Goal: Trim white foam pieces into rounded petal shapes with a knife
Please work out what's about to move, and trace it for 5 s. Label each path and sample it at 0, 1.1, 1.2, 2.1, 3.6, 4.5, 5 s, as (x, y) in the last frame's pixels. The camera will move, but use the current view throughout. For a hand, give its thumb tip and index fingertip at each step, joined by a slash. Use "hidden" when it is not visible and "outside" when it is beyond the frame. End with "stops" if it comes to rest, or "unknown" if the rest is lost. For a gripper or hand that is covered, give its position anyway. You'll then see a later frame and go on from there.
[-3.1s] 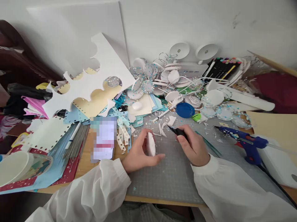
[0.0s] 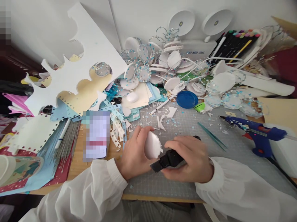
white foam disc: (153, 146) (156, 148) (157, 148) (156, 147) (157, 151) (156, 144) (155, 143)
black utility knife: (173, 157) (173, 154) (173, 158) (173, 156) (185, 142) (178, 147) (176, 149)
left hand: (159, 154)/(154, 131) (170, 178)/(167, 129) (171, 181)/(168, 129) (169, 179)/(166, 138) (166, 177)/(167, 136) (163, 163)/(166, 130) (165, 166)/(161, 128)
right hand: (160, 160)/(167, 150) (168, 161)/(171, 151) (168, 166)/(169, 153) (166, 161)/(169, 150) (175, 134)/(173, 134) (169, 150)/(174, 145) (167, 154)/(173, 146)

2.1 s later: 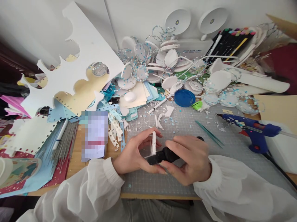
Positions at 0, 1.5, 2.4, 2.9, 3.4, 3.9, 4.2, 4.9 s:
black utility knife: (170, 154) (182, 141) (175, 145) (173, 147) (173, 147) (173, 145) (174, 143) (173, 143)
left hand: (166, 177)/(163, 137) (163, 175)/(164, 135) (159, 161)/(163, 129) (162, 165)/(158, 127) (162, 163)/(157, 128) (161, 162)/(160, 129) (161, 158)/(159, 128) (158, 158)/(158, 128)
right hand: (162, 159)/(166, 148) (172, 133)/(170, 133) (166, 149)/(171, 143) (163, 152)/(170, 144) (164, 151)/(170, 144) (163, 151)/(169, 143) (163, 148)/(170, 142) (163, 147)/(169, 142)

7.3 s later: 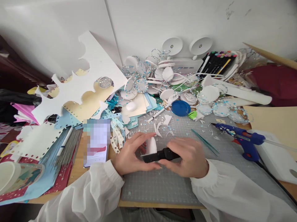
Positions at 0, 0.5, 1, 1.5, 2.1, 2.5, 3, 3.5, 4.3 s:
black utility knife: (168, 154) (174, 146) (169, 152) (168, 153) (180, 134) (175, 138) (175, 135) (183, 130) (170, 152)
left hand: (159, 168)/(157, 134) (156, 163)/(155, 134) (161, 166)/(158, 134) (160, 166)/(159, 135) (157, 166)/(154, 128) (148, 139)/(155, 137) (155, 145)/(156, 140) (149, 139)/(157, 132) (159, 168)/(157, 133)
right hand: (158, 159)/(172, 155) (165, 150)/(176, 149) (160, 157)/(172, 154) (161, 156)/(172, 154) (172, 135)/(183, 141) (166, 138)/(175, 138) (168, 136)/(175, 137) (175, 131)/(181, 132) (160, 158)/(171, 155)

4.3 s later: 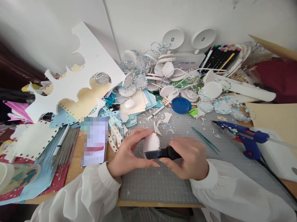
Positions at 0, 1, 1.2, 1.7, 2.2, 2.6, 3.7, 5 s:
black utility knife: (170, 152) (170, 150) (172, 147) (184, 132) (173, 149) (169, 155) (177, 144) (170, 154)
left hand: (159, 169)/(156, 132) (157, 165)/(159, 134) (156, 166)/(157, 133) (148, 154)/(152, 130) (151, 158)/(157, 137) (155, 168)/(158, 136) (151, 164)/(154, 132) (158, 167)/(158, 133)
right hand: (160, 158)/(171, 155) (162, 155)/(174, 155) (163, 151)/(177, 153) (176, 131)/(186, 139) (165, 153)/(174, 153) (159, 160)/(173, 160) (169, 146)/(177, 148) (160, 159)/(173, 157)

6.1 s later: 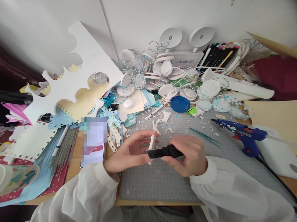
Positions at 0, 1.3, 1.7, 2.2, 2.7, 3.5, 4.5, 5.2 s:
white foam disc: (152, 149) (154, 149) (152, 154) (154, 146) (155, 141) (154, 139) (146, 148) (147, 151)
black utility knife: (171, 150) (168, 153) (179, 133) (175, 149) (177, 145) (174, 145) (165, 158) (165, 156)
left hand: (152, 161)/(157, 134) (154, 170)/(159, 137) (151, 173)/(158, 138) (145, 158)/(149, 146) (105, 135)/(85, 129) (142, 155)/(135, 127) (156, 160)/(152, 131) (151, 159)/(152, 141)
right hand: (162, 156)/(170, 152) (159, 160)/(171, 157) (170, 135)/(178, 140) (168, 150)/(170, 150) (167, 147)/(173, 148) (165, 148)/(169, 148) (155, 164)/(170, 159) (154, 162)/(170, 158)

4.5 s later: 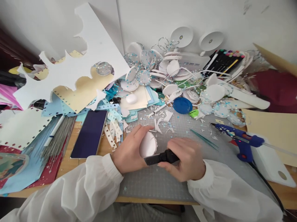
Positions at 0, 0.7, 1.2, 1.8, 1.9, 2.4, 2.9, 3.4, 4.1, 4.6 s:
white foam disc: (148, 146) (149, 149) (149, 150) (147, 148) (148, 149) (149, 150) (148, 149) (148, 152) (149, 153) (149, 154)
black utility knife: (168, 157) (168, 155) (169, 152) (179, 143) (175, 148) (172, 166) (171, 153) (168, 155) (166, 156) (166, 157)
left hand: (157, 158)/(156, 129) (153, 157)/(155, 139) (149, 157)/(158, 140) (156, 158)/(153, 135) (155, 160)/(156, 140) (147, 157)/(160, 139) (154, 160)/(155, 138) (149, 160)/(155, 142) (151, 161)/(156, 144) (149, 162)/(156, 145)
right hand: (159, 162)/(173, 158) (157, 160)/(172, 157) (158, 159)/(173, 156) (169, 145)/(179, 146) (164, 151)/(175, 149) (165, 150)/(160, 150) (159, 158)/(172, 152) (158, 163)/(171, 154) (155, 163)/(168, 154) (155, 164)/(169, 155)

